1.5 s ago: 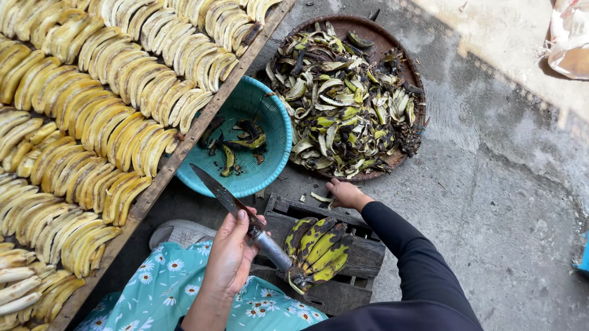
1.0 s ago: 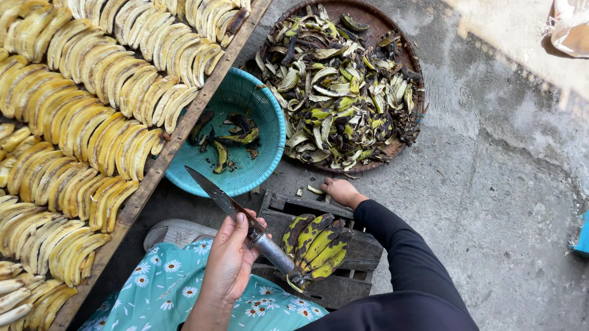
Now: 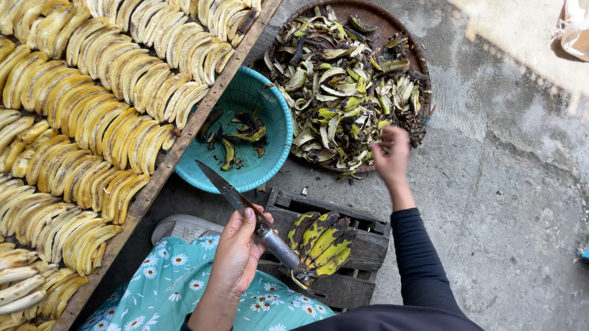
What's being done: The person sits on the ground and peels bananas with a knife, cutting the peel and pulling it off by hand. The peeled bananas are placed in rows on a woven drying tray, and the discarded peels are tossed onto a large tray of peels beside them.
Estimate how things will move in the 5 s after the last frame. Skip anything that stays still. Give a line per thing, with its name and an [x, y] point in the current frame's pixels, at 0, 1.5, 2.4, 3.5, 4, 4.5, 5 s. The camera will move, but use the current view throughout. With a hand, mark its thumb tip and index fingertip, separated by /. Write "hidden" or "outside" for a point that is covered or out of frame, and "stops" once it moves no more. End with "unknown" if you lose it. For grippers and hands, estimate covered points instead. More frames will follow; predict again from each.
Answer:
knife with metal handle: [250, 215] [239, 218] [240, 291] [302, 305] outside outside outside
bunch of green-black bananas: [320, 246] [320, 246] [320, 246] [320, 246] outside outside outside
left hand: [248, 210]/[259, 211] [240, 215]/[252, 214] [241, 288]/[253, 287] [308, 304]/[316, 296] [322, 328]/[315, 312] outside outside
right hand: [374, 142]/[382, 130] [328, 176]/[327, 173] [321, 234]/[328, 211] outside/[331, 304] outside outside outside

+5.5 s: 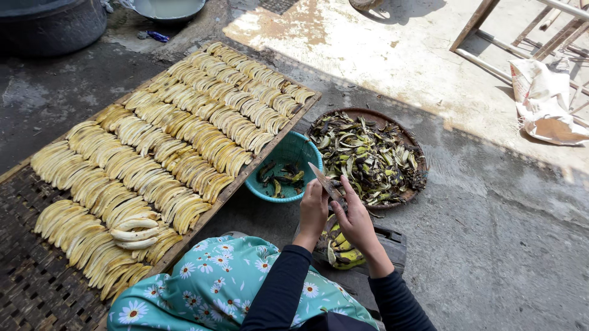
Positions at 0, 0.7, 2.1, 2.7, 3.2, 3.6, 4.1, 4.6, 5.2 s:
knife with metal handle: [329, 188] [325, 179] [298, 191] [332, 166] [333, 159] [325, 181] [327, 166] [367, 152] [316, 178]
small banana: [324, 193] [316, 184] [288, 171] [304, 185] [312, 183] [314, 188] [316, 186] [306, 177] [303, 184]
left hand: [328, 190]/[325, 178] [318, 187]/[318, 175] [278, 170]/[288, 167] [298, 173]/[311, 173] [306, 172]/[320, 170] [311, 180]/[319, 174] [311, 175]/[324, 173] [300, 168]/[306, 161] [294, 176]/[302, 170]
right hand: [334, 203]/[345, 176] [325, 190]/[336, 178] [301, 200]/[294, 173] [335, 172]/[328, 159] [338, 165]/[338, 139] [330, 187]/[317, 166] [336, 174]/[326, 160] [355, 152]/[373, 136] [318, 185]/[319, 179]

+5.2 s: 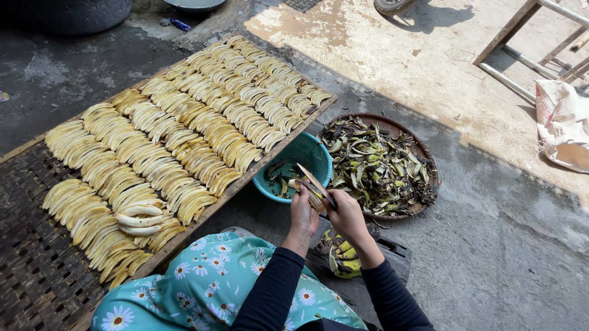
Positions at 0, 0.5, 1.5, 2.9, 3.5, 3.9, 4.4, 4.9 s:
knife with metal handle: [324, 191] [374, 156] [394, 156] [361, 174] [375, 166] [406, 134] [330, 166] [354, 162]
small banana: [309, 195] [324, 198] [321, 198] [336, 202] [328, 196] [323, 195] [319, 192] [309, 190]
left hand: [301, 185]/[310, 180] [320, 187]/[328, 183] [316, 191]/[320, 185] [338, 207]/[334, 182] [334, 194]/[336, 180] [322, 185]/[329, 176] [315, 182]/[319, 175] [306, 181]/[301, 169]
right hand: [325, 200]/[327, 193] [361, 169]/[364, 171] [386, 161]/[410, 148] [351, 182]/[350, 185] [362, 169]/[361, 172] [388, 135]/[393, 132] [321, 182]/[322, 179] [340, 183]/[345, 180]

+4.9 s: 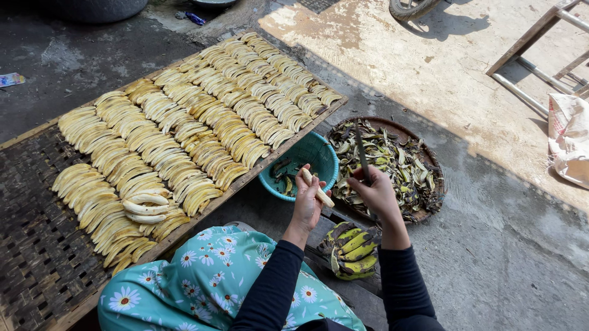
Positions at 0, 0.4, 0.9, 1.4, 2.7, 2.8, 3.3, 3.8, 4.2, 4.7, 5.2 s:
knife with metal handle: [364, 162] [356, 170] [327, 178] [409, 169] [288, 211] [287, 211] [289, 203] [279, 184] [314, 199] [367, 193] [387, 250]
small banana: [317, 188] [314, 179] [312, 178] [300, 195] [277, 192] [278, 192] [285, 196] [286, 195] [273, 192] [130, 213] [148, 201]
left hand: [314, 178]/[309, 167] [337, 184]/[310, 163] [327, 190]/[308, 163] [287, 172]/[292, 170] [257, 173]/[268, 169] [258, 172]/[269, 170] [272, 174]/[278, 174] [271, 174]/[280, 170] [277, 174]/[279, 172] [143, 200]/[107, 217] [246, 168]/[234, 157]
right hand: [349, 182]/[353, 179] [344, 187]/[350, 172] [322, 200]/[325, 187] [397, 178]/[431, 155] [294, 222]/[288, 201] [293, 221]/[288, 200] [291, 213]/[287, 192] [289, 202]/[284, 179] [300, 191]/[286, 168] [370, 208]/[377, 187] [373, 252]/[383, 246]

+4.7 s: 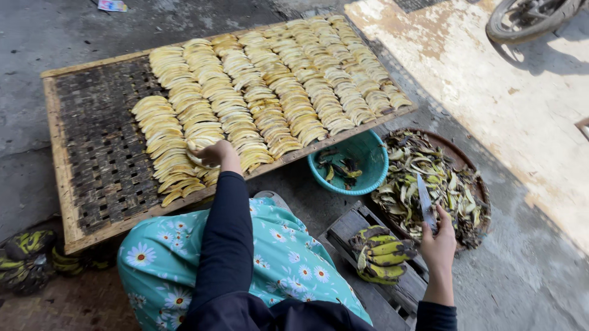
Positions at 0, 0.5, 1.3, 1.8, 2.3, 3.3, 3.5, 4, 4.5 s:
knife with metal handle: [427, 208] [422, 270] [415, 277] [438, 260] [411, 212] [387, 194] [389, 188] [400, 193] [410, 202]
small banana: [200, 154] [216, 146] stops
small dark-skinned banana: hidden hidden hidden [399, 221] [394, 203] [389, 193] [388, 192] [383, 185] [358, 164]
left hand: [214, 146]/[181, 151] [313, 146]/[306, 131] [375, 256]/[361, 242] [398, 247]/[405, 224] [393, 210]/[385, 196] [382, 196]/[384, 181] [383, 194]/[383, 179] [378, 190]/[390, 178] [360, 167]/[351, 149]
right hand: [424, 224]/[439, 205] [408, 267]/[417, 265] [406, 267]/[408, 262] [424, 255]/[434, 247] [398, 211]/[397, 207] [386, 204]/[403, 189] [388, 199]/[401, 188] [413, 188]/[392, 192] [423, 194]/[407, 197]

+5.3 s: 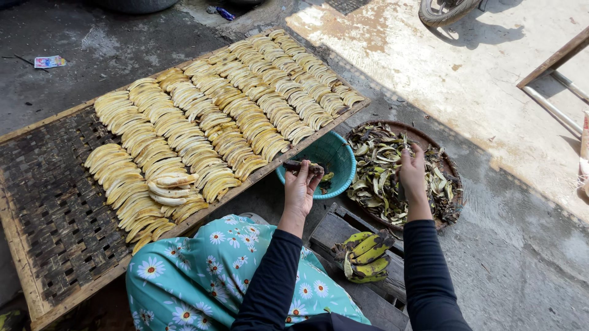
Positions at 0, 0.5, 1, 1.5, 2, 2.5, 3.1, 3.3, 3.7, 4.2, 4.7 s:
knife with metal handle: [406, 154] [328, 183] [347, 183] [362, 178] [413, 144] [358, 152] [338, 168] [336, 165] [350, 162] [360, 163] [384, 161]
small dark-skinned banana: [305, 167] [307, 161] [322, 167] [335, 183] [339, 181] [344, 166] [323, 170] [324, 171] stops
left hand: [304, 162]/[305, 164] [315, 162]/[310, 153] [322, 172]/[320, 151] [334, 184]/[344, 168] [340, 177]/[344, 171] [343, 173]/[341, 163] [324, 169]/[324, 167] [325, 170]/[326, 168] [321, 169]/[326, 163] [329, 168]/[331, 162] [323, 166]/[326, 159]
right hand: [402, 151]/[408, 142] [333, 192]/[327, 167] [353, 190]/[339, 177] [366, 177]/[354, 164] [415, 137]/[417, 133] [344, 164]/[347, 156] [334, 171]/[334, 164] [333, 169]/[334, 164] [341, 165]/[337, 171] [353, 164]/[347, 168] [370, 171]/[374, 161]

